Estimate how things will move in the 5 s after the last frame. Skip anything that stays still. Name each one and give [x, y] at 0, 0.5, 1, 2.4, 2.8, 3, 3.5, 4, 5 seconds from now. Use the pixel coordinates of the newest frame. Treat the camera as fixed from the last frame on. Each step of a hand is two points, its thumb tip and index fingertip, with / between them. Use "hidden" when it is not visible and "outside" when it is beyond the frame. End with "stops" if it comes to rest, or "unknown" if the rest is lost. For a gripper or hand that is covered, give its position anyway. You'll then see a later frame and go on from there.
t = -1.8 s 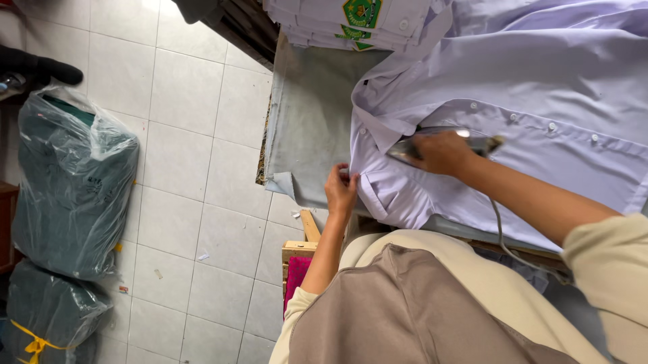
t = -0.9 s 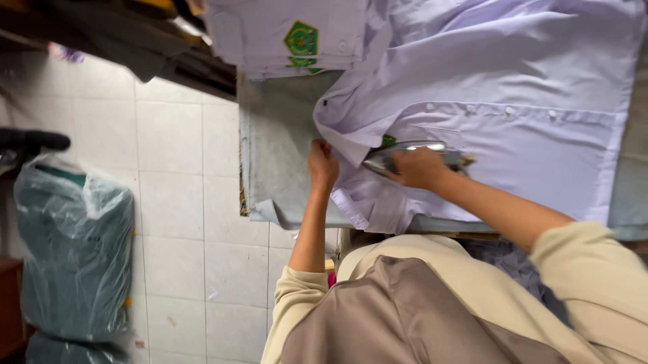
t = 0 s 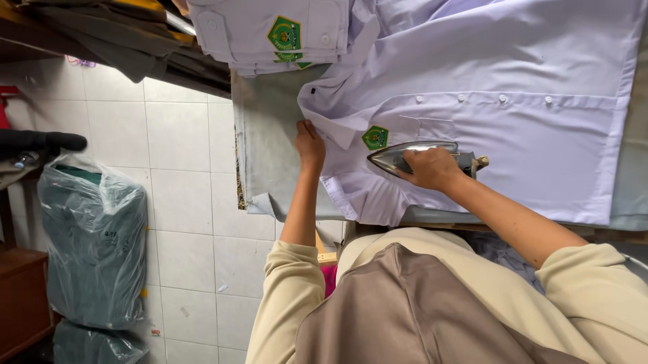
steel and gray electric iron: [420, 162] [414, 162] [412, 163] [387, 167] [412, 163] [406, 165] [354, 150] [342, 153] [378, 158]
left hand: [307, 122]/[310, 125] [319, 123]/[311, 125] [315, 128]/[312, 126] [312, 162]/[311, 171] [326, 181]/[321, 190] [322, 184]/[320, 191] stops
right hand: [399, 174]/[413, 162] [394, 174]/[409, 162] [391, 175]/[408, 163] [299, 105]/[307, 96] [379, 153]/[405, 145] [378, 176]/[402, 164] [325, 165]/[340, 150] [314, 169]/[330, 152] [343, 152]/[367, 144]

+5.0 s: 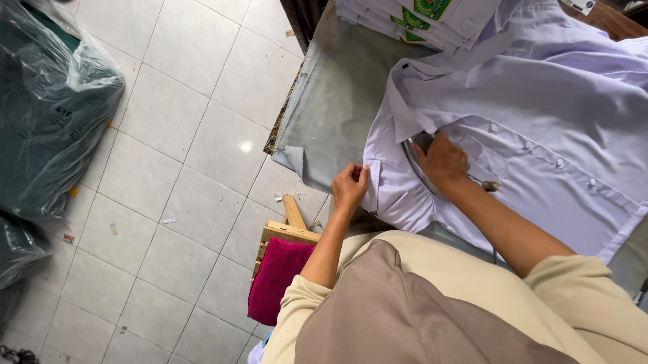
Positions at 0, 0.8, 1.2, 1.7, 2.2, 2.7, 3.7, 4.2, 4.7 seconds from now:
steel and gray electric iron: [437, 167] [466, 196] [446, 166] [493, 206] [518, 250] [567, 236] [612, 267] [628, 261] [647, 254]
pale lavender shirt with green badge: [529, 144] [527, 145] [525, 147] [526, 151] [526, 151] [526, 151] [526, 151] [515, 141] [525, 147]
left hand: [367, 169]/[363, 171] [365, 166]/[363, 169] [366, 166]/[363, 169] [420, 171]/[425, 145] [438, 182]/[441, 155] [465, 181]/[470, 154] [454, 187]/[465, 166] [358, 206]/[373, 188] [388, 163]/[385, 160]
right hand: [414, 145]/[439, 148] [441, 192]/[465, 193] [413, 162]/[431, 161] [462, 199]/[488, 203] [478, 245]/[497, 246] [529, 215]/[551, 225] [596, 242]/[615, 260] unknown

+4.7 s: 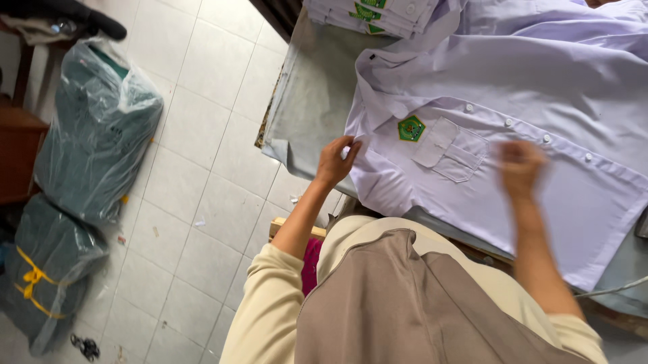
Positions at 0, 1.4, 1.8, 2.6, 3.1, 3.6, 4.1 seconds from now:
left hand: [360, 144]/[357, 143] [361, 105]/[365, 101] stops
right hand: [512, 150]/[510, 147] [370, 102]/[370, 104] stops

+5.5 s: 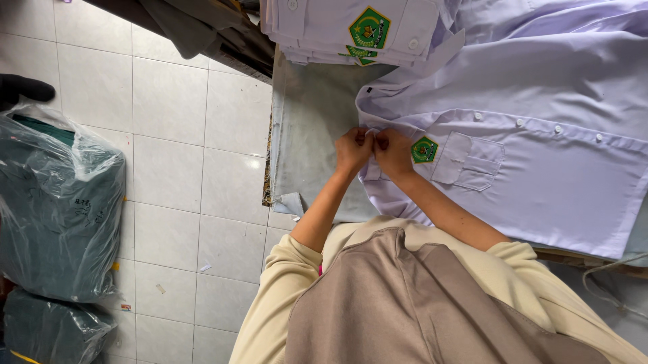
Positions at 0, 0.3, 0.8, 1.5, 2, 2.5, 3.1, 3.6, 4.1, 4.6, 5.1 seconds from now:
left hand: [372, 133]/[369, 133] [369, 132]/[367, 133] [368, 135]/[361, 134] [370, 135]/[364, 134] [368, 133]/[363, 123] [388, 175]/[387, 138] [459, 179]/[466, 158] [452, 164]/[453, 156] stops
right hand: [376, 142]/[377, 138] [375, 144]/[376, 140] [376, 146]/[376, 142] [378, 138]/[378, 138] [412, 107]/[412, 104] [441, 97]/[446, 97] [490, 276]/[493, 278] [458, 161]/[462, 158] [454, 165]/[458, 163] [454, 163]/[459, 161] [462, 168]/[468, 165]

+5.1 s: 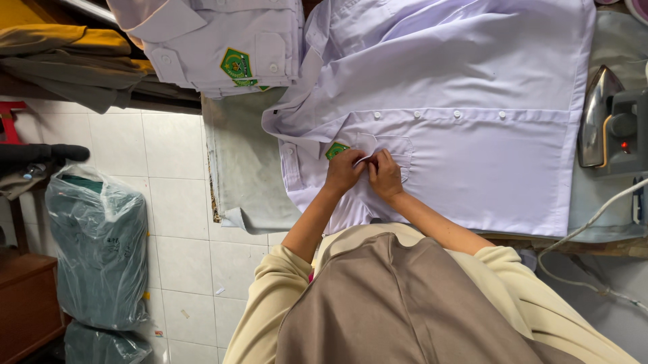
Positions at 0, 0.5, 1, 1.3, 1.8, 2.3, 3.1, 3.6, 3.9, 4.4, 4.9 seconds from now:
left hand: [364, 162]/[365, 157] [367, 163]/[367, 157] [372, 164]/[364, 159] [368, 161]/[364, 162] [364, 160]/[363, 166] [363, 161]/[360, 165] [367, 161]/[362, 167] [364, 173]/[361, 177] [362, 173]/[362, 175] [360, 173]/[360, 172] [363, 166]/[361, 165]

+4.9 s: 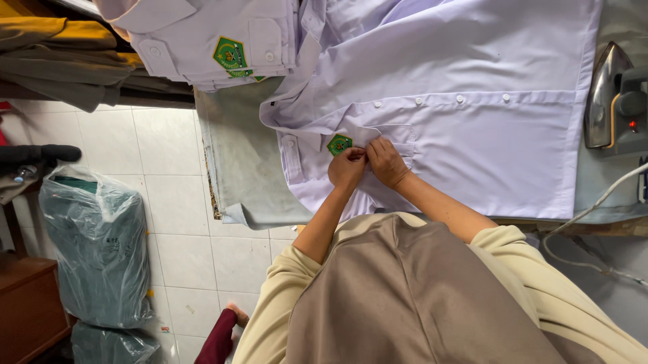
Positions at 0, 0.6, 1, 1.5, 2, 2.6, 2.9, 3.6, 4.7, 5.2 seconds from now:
left hand: [366, 154]/[364, 153] [365, 155]/[364, 152] [372, 150]/[372, 148] [371, 149]/[372, 149] [371, 146]/[371, 147] [372, 146]/[372, 146] [372, 146]/[371, 146] [373, 146]/[372, 146] [365, 162]/[375, 149] [307, 167]/[301, 174]
right hand: [368, 149]/[368, 151] [368, 151]/[372, 147] [384, 152]/[388, 152] [373, 153]/[375, 156] [373, 150]/[377, 151] [376, 152]/[381, 154] [373, 150]/[379, 153] [376, 153]/[379, 150] [405, 145]/[408, 144] [569, 183]/[581, 193]

